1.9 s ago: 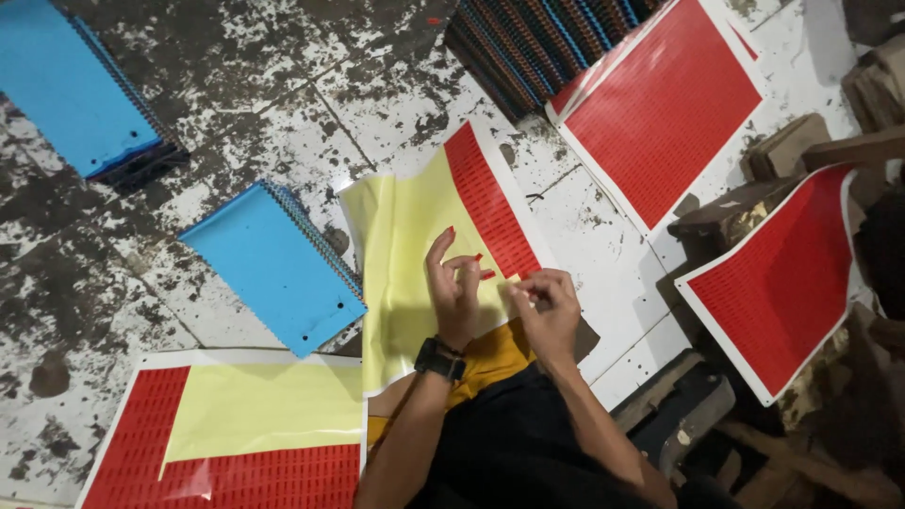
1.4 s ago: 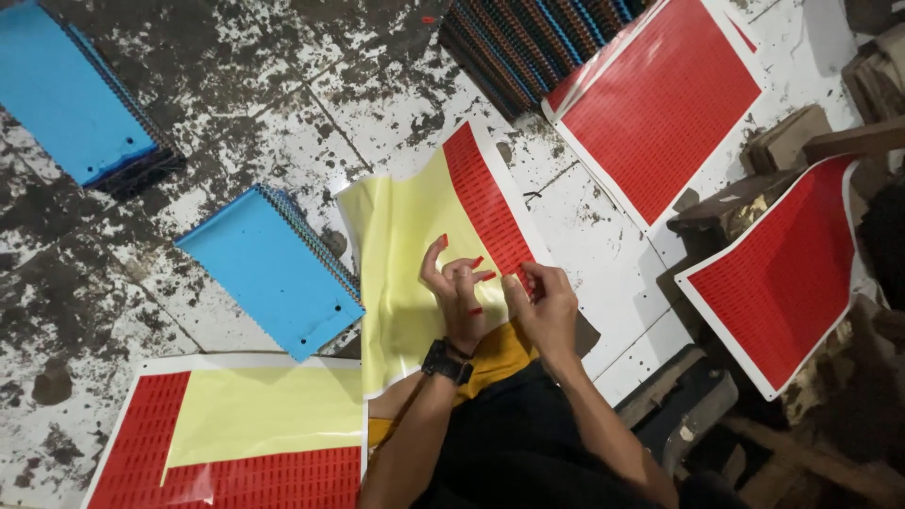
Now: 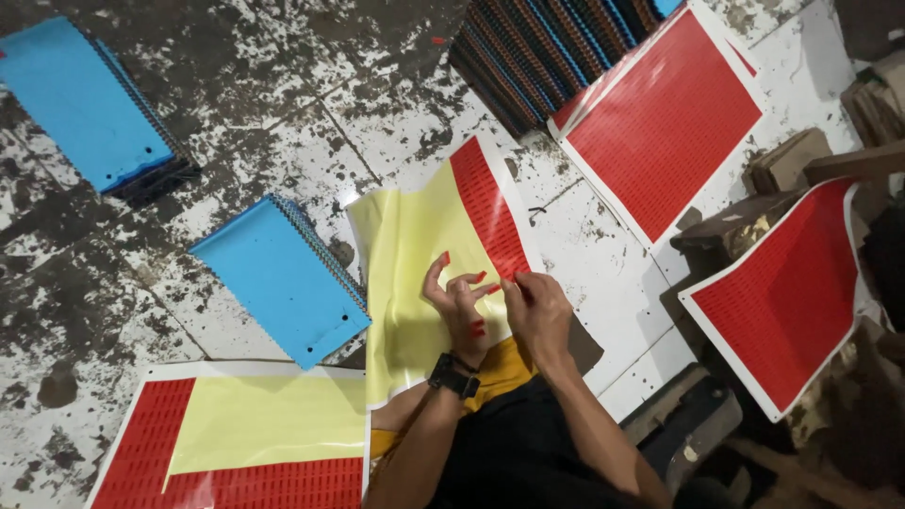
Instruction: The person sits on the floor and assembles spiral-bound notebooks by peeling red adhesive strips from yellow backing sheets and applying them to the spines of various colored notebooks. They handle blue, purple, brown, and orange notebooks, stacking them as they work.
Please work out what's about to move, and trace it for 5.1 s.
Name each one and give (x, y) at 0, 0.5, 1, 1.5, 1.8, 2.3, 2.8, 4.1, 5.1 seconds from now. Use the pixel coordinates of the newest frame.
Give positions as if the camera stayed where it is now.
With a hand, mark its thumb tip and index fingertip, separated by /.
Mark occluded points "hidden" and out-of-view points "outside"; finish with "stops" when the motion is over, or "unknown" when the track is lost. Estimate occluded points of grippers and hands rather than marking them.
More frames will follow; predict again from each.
left hand: (466, 284)/(445, 265) (465, 283)/(445, 263) (463, 282)/(443, 262) (453, 276)/(443, 257) (364, 310)/(408, 311) (285, 346)/(327, 341) (208, 300)/(200, 288) (185, 299)/(154, 263) (192, 287)/(195, 259)
right hand: (505, 282)/(516, 277) (504, 285)/(520, 277) (512, 284)/(520, 283) (491, 331)/(514, 308) (434, 301)/(429, 291) (351, 333)/(346, 335) (219, 256)/(219, 251) (237, 268)/(245, 267) (231, 247)/(234, 248)

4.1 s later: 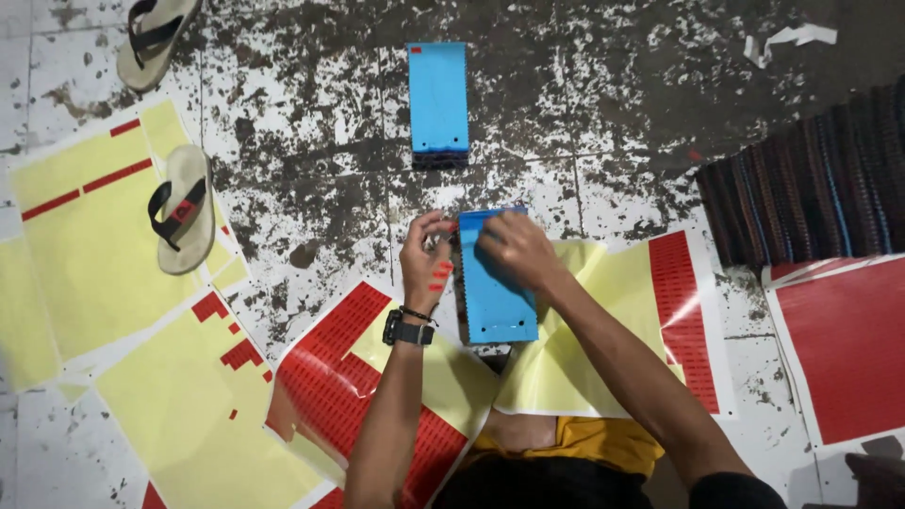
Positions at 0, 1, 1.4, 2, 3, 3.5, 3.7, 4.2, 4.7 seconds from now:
left hand: (444, 245)/(444, 212) (441, 239)/(455, 223) (449, 235)/(465, 222) (438, 244)/(442, 214) (445, 235)/(465, 225) (438, 249)/(456, 226) (430, 238)/(432, 207) (456, 233)/(460, 203) (452, 241)/(466, 224)
right hand: (476, 243)/(481, 245) (478, 227)/(476, 229) (478, 225)/(483, 205) (482, 242)/(485, 241) (479, 227)/(481, 227) (474, 215)/(477, 216) (476, 235)/(482, 238) (477, 241)/(477, 238) (476, 225)/(475, 226)

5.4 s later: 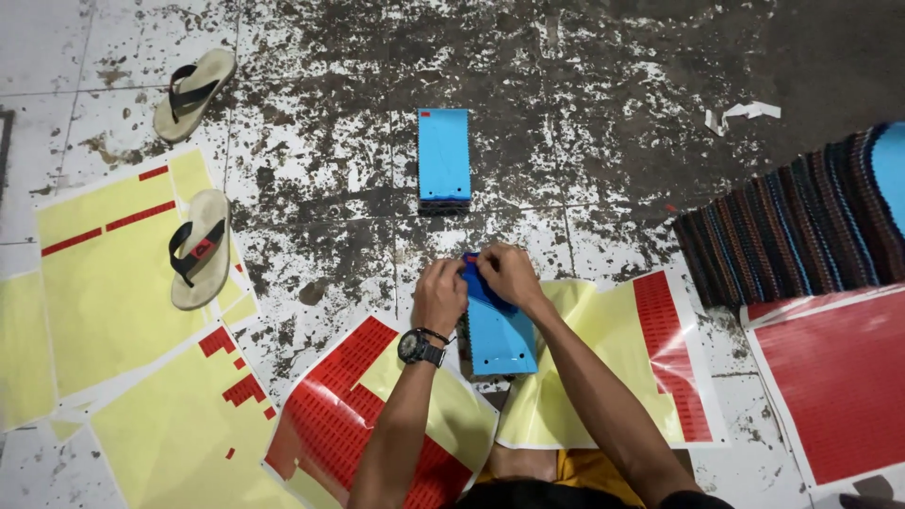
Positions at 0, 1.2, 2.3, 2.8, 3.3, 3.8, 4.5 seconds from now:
left hand: (455, 277)/(464, 266) (464, 256)/(467, 250) (461, 276)/(472, 264) (445, 270)/(461, 264) (446, 267)/(459, 260) (457, 259)/(466, 254) (456, 269)/(469, 262)
right hand: (478, 267)/(478, 267) (473, 290)/(469, 283) (482, 269)/(483, 261) (480, 256)/(483, 262) (481, 261)/(484, 265) (472, 296)/(472, 291) (479, 267)/(477, 267)

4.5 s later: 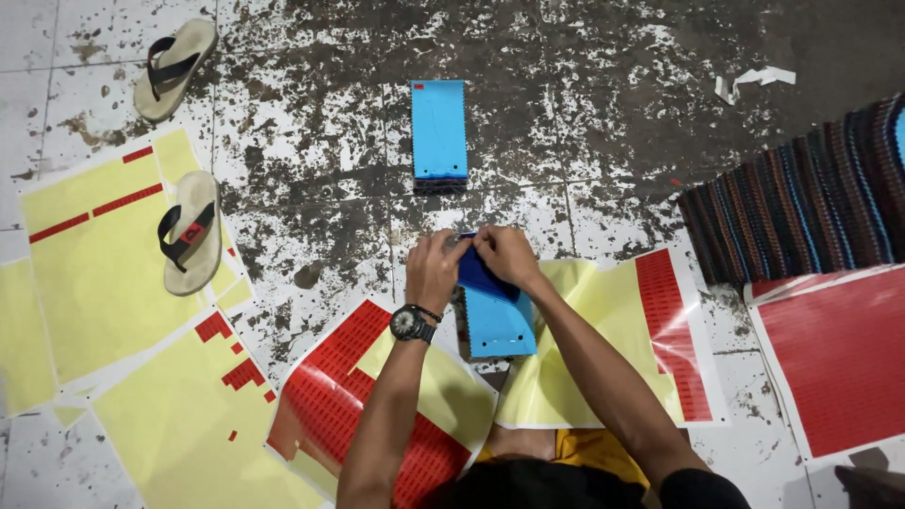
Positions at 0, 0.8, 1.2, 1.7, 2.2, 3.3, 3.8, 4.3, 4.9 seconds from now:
left hand: (452, 249)/(465, 241) (443, 239)/(452, 230) (445, 231)/(453, 222) (437, 246)/(444, 240) (458, 248)/(467, 243) (468, 245)/(474, 253) (470, 239)/(471, 260) (503, 271)/(510, 255) (671, 408)/(681, 388)
right hand: (476, 246)/(474, 246) (484, 291)/(488, 282) (467, 282)/(466, 278) (472, 245)/(473, 245) (475, 248)/(477, 247) (497, 318)/(478, 286) (492, 337)/(495, 339) (565, 374)/(566, 348) (683, 407)/(692, 399)

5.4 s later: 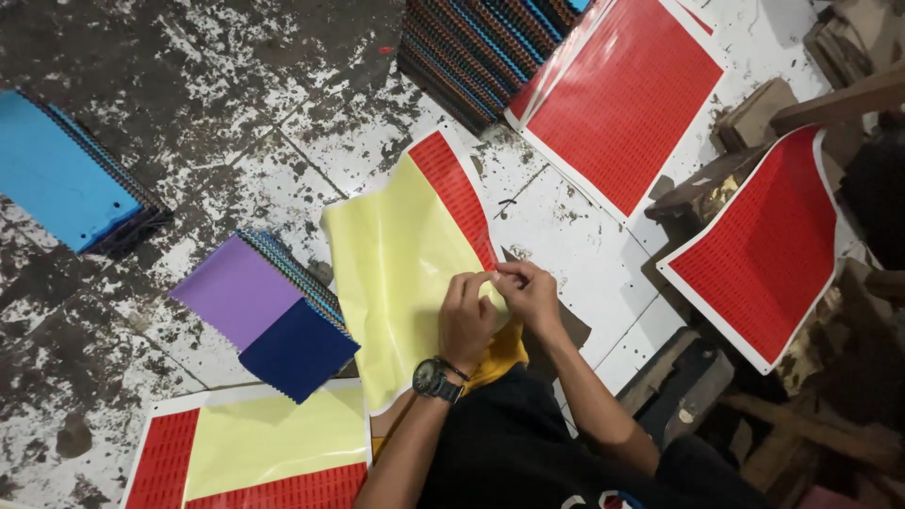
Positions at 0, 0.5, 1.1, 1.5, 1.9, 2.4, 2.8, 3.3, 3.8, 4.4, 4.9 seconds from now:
left hand: (484, 302)/(492, 275) (491, 277)/(485, 274) (478, 276)/(473, 259) (478, 273)/(462, 250) (470, 276)/(456, 248) (476, 279)/(459, 244) (465, 268)/(443, 240) (462, 271)/(444, 243) (461, 260)/(437, 234) (461, 264)/(442, 241) (468, 261)/(437, 231)
right hand: (490, 278)/(495, 266) (500, 288)/(499, 276) (484, 273)/(491, 264) (488, 268)/(494, 253) (481, 268)/(486, 260) (496, 258)/(493, 265) (476, 265)/(487, 251) (477, 264)/(485, 254) (474, 259)/(485, 246) (473, 259)/(482, 250) (487, 282)/(489, 267)

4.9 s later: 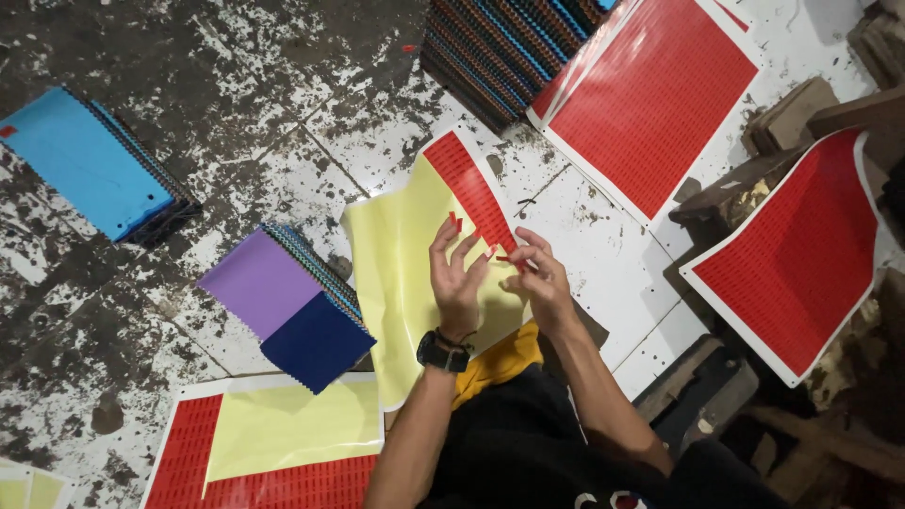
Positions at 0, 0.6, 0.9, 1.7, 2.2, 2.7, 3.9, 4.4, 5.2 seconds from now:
yellow backing sheet with red stickers: (433, 264) (434, 263) (435, 263) (436, 264) (438, 261) (442, 261) (444, 254) (449, 248) (449, 248)
left hand: (486, 259)/(456, 228) (435, 259)/(427, 234) (443, 263)/(440, 238) (456, 270)/(448, 242) (464, 270)/(455, 239) (422, 256)/(408, 239) (375, 265)/(385, 236) (329, 277)/(341, 251) (210, 366)/(258, 355)
right hand: (504, 282)/(507, 266) (492, 244)/(505, 236) (492, 245)/(499, 240) (491, 256)/(504, 238) (492, 254)/(498, 251) (470, 300)/(475, 297) (495, 245)/(501, 244) (402, 328)/(427, 277) (281, 356)/(270, 357)

